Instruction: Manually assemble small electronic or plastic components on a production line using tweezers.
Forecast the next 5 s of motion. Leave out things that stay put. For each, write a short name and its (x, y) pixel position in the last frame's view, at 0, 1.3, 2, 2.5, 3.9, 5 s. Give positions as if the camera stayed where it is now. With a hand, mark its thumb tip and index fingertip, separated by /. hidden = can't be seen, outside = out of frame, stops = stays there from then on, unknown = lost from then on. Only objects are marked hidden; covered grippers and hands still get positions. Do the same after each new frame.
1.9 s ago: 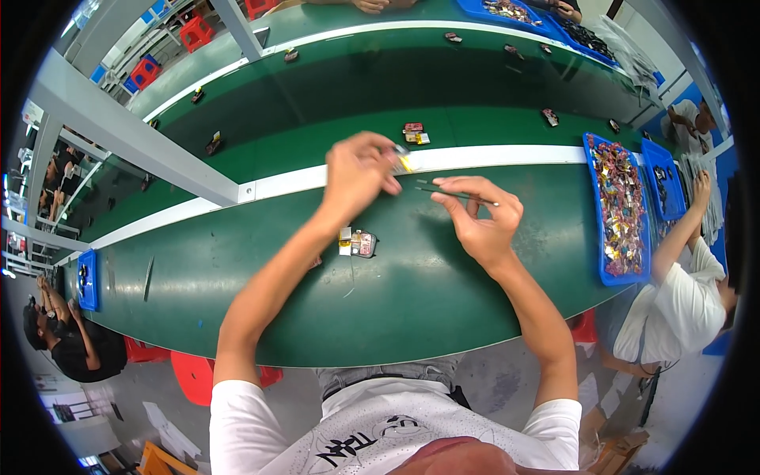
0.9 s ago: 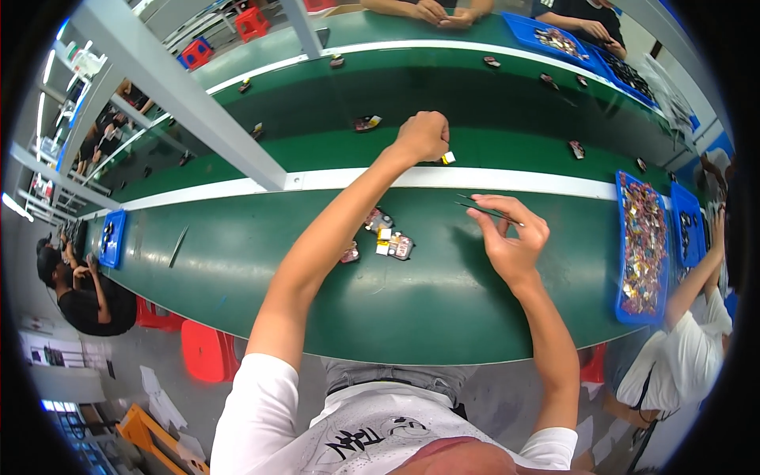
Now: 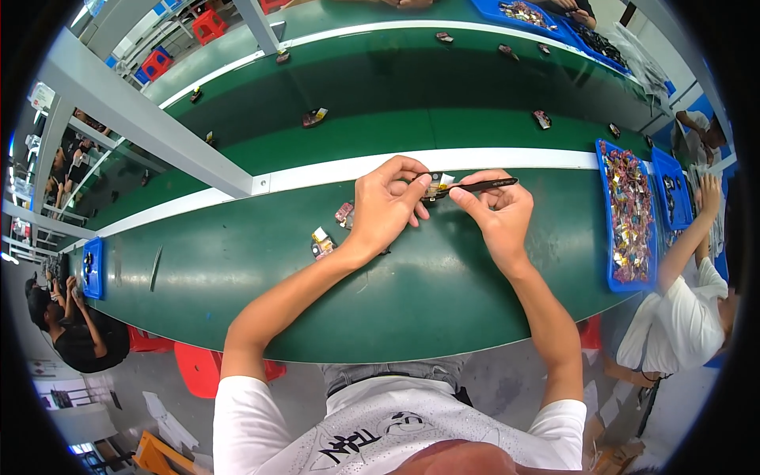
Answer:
black tweezers: (479, 185) (482, 185) (484, 191) (481, 196) (472, 208) (479, 190)
small black electronic module with yellow-silver battery: (436, 186) (434, 182) (437, 188) (436, 184) (429, 182) (380, 108)
left hand: (427, 179)/(426, 176) (427, 179)/(425, 172) (431, 180)/(440, 179) (429, 180)/(436, 173) (432, 184)/(438, 175) (359, 109)/(355, 105)
right hand: (455, 193)/(464, 185) (457, 192)/(466, 184) (458, 197)/(467, 190) (457, 200)/(466, 194) (451, 205)/(458, 201) (459, 187)/(468, 182)

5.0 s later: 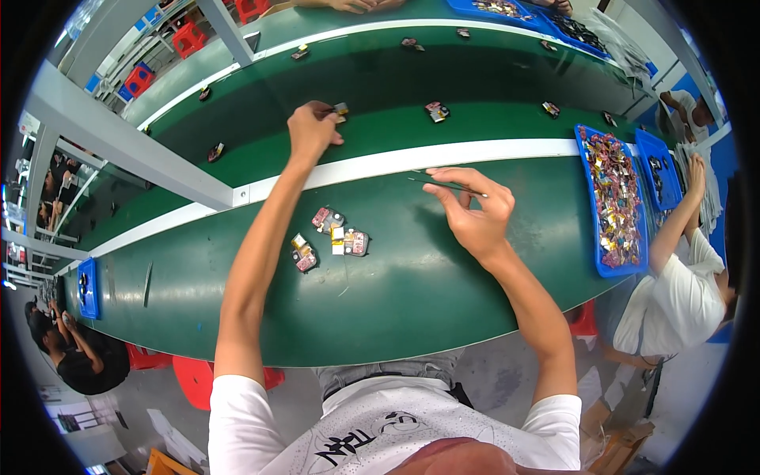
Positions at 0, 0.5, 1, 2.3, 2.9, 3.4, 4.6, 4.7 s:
black tweezers: (451, 185) (433, 201) (442, 190) (455, 181) (454, 184) (459, 186) (454, 193) (455, 194)
small black electronic module with yellow-silver battery: (336, 114) (272, 131) stops
small black electronic module with yellow-silver battery: (437, 112) (437, 112) (416, 119) (391, 194) (394, 194) (401, 188) stops
left hand: (332, 115)/(329, 110) (425, 101)/(424, 94) (404, 107)/(400, 108) (397, 183)/(400, 176) (400, 184)/(403, 177) (402, 177)/(408, 178) (407, 182)/(409, 178) (407, 182)/(409, 177)
right hand: (431, 184)/(440, 178) (419, 198)/(425, 194) (422, 194)/(429, 184) (431, 192)/(440, 184) (429, 196)/(437, 187) (433, 192)/(441, 186) (428, 197)/(436, 191) (428, 197)/(435, 191)

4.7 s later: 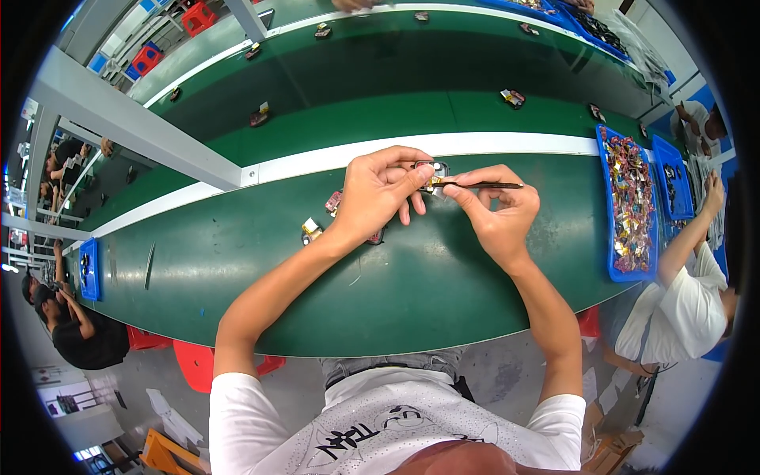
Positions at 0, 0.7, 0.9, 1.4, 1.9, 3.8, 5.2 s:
small black electronic module with yellow-silver battery: (433, 178) (433, 178) (434, 178) (432, 178) (430, 176) (276, 115) (276, 115)
small black electronic module with yellow-silver battery: (375, 236) (375, 236) (375, 236) (375, 236) (375, 236) (370, 236) (418, 184)
left hand: (429, 169)/(431, 164) (430, 169)/(431, 161) (429, 169)/(432, 161) (425, 166)/(432, 161) (423, 163)/(429, 157) (373, 240)/(382, 225) (418, 173)/(408, 176)

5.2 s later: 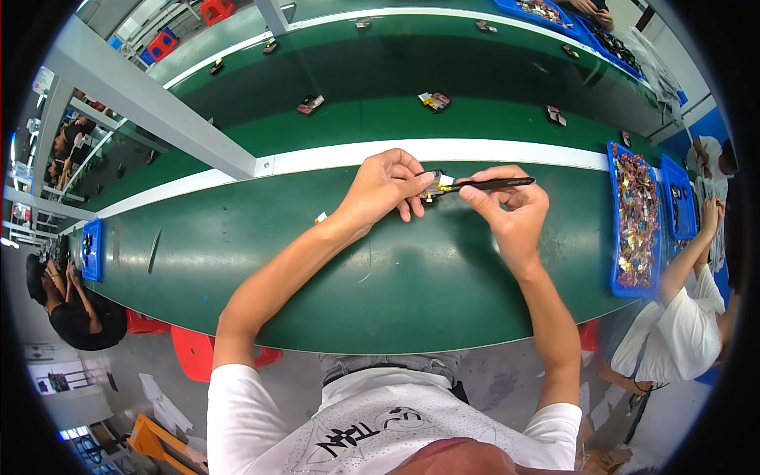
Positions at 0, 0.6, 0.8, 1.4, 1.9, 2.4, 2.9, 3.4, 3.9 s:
black tweezers: (489, 184) (484, 188) (483, 187) (483, 188) (484, 191) (484, 191) (489, 188) (484, 193) (480, 204)
left hand: (432, 176)/(422, 177) (431, 168)/(421, 170) (433, 171)/(423, 172) (434, 172)/(432, 175) (433, 172)/(437, 176) stops
right hand: (465, 190)/(475, 181) (461, 192)/(469, 185) (459, 192)/(468, 185) (458, 194)/(467, 187) (459, 194)/(468, 188) (459, 194)/(467, 188) (463, 192)/(473, 184) (459, 196)/(468, 187) (456, 202)/(463, 196)

